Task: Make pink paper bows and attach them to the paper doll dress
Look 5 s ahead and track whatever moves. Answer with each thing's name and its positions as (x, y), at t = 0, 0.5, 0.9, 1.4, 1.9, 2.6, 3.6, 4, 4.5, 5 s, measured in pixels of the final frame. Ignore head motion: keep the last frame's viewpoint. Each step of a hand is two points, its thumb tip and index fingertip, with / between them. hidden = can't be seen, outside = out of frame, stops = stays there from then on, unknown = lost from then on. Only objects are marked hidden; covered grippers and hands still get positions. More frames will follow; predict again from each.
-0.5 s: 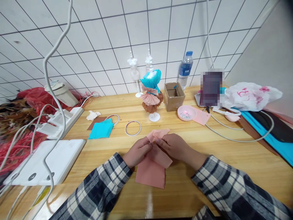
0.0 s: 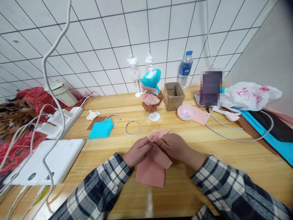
small pink paper piece: (158, 139) (169, 130) (168, 130) (160, 147) (159, 141) (152, 138) (152, 135) (151, 128) (151, 130) (155, 135)
larger pink paper sheet: (150, 172) (149, 170) (146, 173) (104, 122) (100, 127) stops
black thread snips: hidden (178, 140) (176, 128) (168, 138) (166, 135) (180, 126) stops
left hand: (155, 146)/(162, 139) (154, 149)/(153, 159) (150, 165)/(151, 161) (109, 122)/(102, 117) (154, 137)/(151, 138) (147, 139)/(146, 125) (150, 146)/(151, 146) (145, 136)/(145, 137) (146, 137)/(147, 139) (152, 145)/(152, 147)
right hand: (154, 139)/(162, 149) (174, 141)/(180, 154) (173, 133)/(173, 129) (162, 143)/(162, 144) (161, 137)/(161, 141) (158, 153)/(156, 146) (162, 148)/(161, 144) (164, 134)/(162, 137) (167, 133)/(163, 122) (163, 146)/(160, 145)

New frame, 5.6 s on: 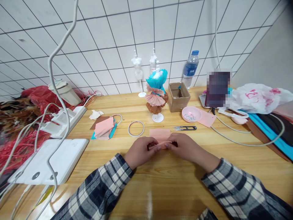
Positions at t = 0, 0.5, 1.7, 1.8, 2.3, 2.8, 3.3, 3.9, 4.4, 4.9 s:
left hand: (159, 146)/(158, 148) (157, 142)/(157, 140) (161, 147)/(161, 143) (158, 144)/(160, 141) (156, 141)/(159, 136) (158, 147)/(160, 148) (159, 143)/(160, 146) (156, 140)/(158, 138) (156, 139)/(158, 135) (157, 144)/(159, 146)
right hand: (167, 145)/(168, 149) (169, 142)/(164, 136) (169, 143)/(166, 145) (169, 142)/(165, 144) (167, 140)/(165, 140) (172, 139)/(169, 135) (166, 144)/(165, 144) (166, 140)/(166, 143) (165, 139)/(165, 140) (170, 136)/(171, 135)

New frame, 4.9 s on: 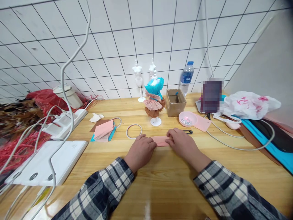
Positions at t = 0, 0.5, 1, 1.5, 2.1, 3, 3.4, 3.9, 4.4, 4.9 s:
small pink paper piece: (160, 141) (159, 142) (158, 143) (158, 143) (159, 146) (160, 144) (161, 149) (149, 135) (146, 132) (151, 135)
black thread snips: (186, 131) (186, 131) (186, 131) (186, 131) (186, 131) (186, 131) (186, 131) (178, 132) (177, 136) (166, 139)
left hand: (154, 147)/(156, 149) (155, 145)/(156, 146) (154, 142)/(157, 138) (154, 140)/(154, 141) (152, 142)/(153, 145) (162, 148)/(161, 151) (164, 154)/(165, 157) (155, 141)/(154, 144) (152, 137)/(152, 140) (158, 141)/(158, 143)
right hand: (167, 140)/(168, 138) (164, 144)/(163, 147) (164, 143)/(164, 143) (163, 141)/(165, 142) (167, 145)/(164, 143) (158, 141)/(159, 141) (159, 140)/(159, 139) (178, 132)/(174, 127) (179, 136)/(178, 137) (157, 145)/(158, 145)

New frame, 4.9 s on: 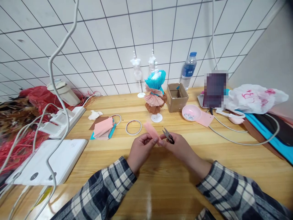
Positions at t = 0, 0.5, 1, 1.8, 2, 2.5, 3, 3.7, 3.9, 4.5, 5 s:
small pink paper piece: (152, 132) (152, 135) (152, 134) (141, 130) (143, 131) (143, 132) (144, 133) (147, 129) (148, 130) stops
black thread snips: (168, 136) (169, 136) (169, 136) (161, 137) (158, 139) (158, 140) (159, 139) (160, 142) stops
left hand: (160, 138)/(160, 140) (164, 144)/(164, 140) (163, 143)/(163, 140) (152, 134)/(151, 132) (154, 135)/(153, 133) (154, 135)/(154, 132) (155, 136)/(155, 133) (154, 137)/(154, 134) (156, 138)/(155, 136) stops
right hand: (159, 142)/(160, 141) (162, 142)/(163, 144) (162, 141)/(163, 142) (163, 137)/(158, 145) (160, 140)/(159, 149) (161, 140)/(160, 150) (159, 140)/(161, 150) (161, 140)/(163, 152) (160, 141)/(163, 152) stops

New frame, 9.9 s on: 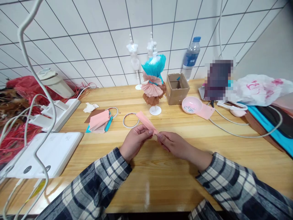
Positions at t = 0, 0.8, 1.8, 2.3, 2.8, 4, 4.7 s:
small pink paper piece: (147, 123) (148, 123) (142, 126) (143, 126) (143, 124) (148, 123) (141, 126)

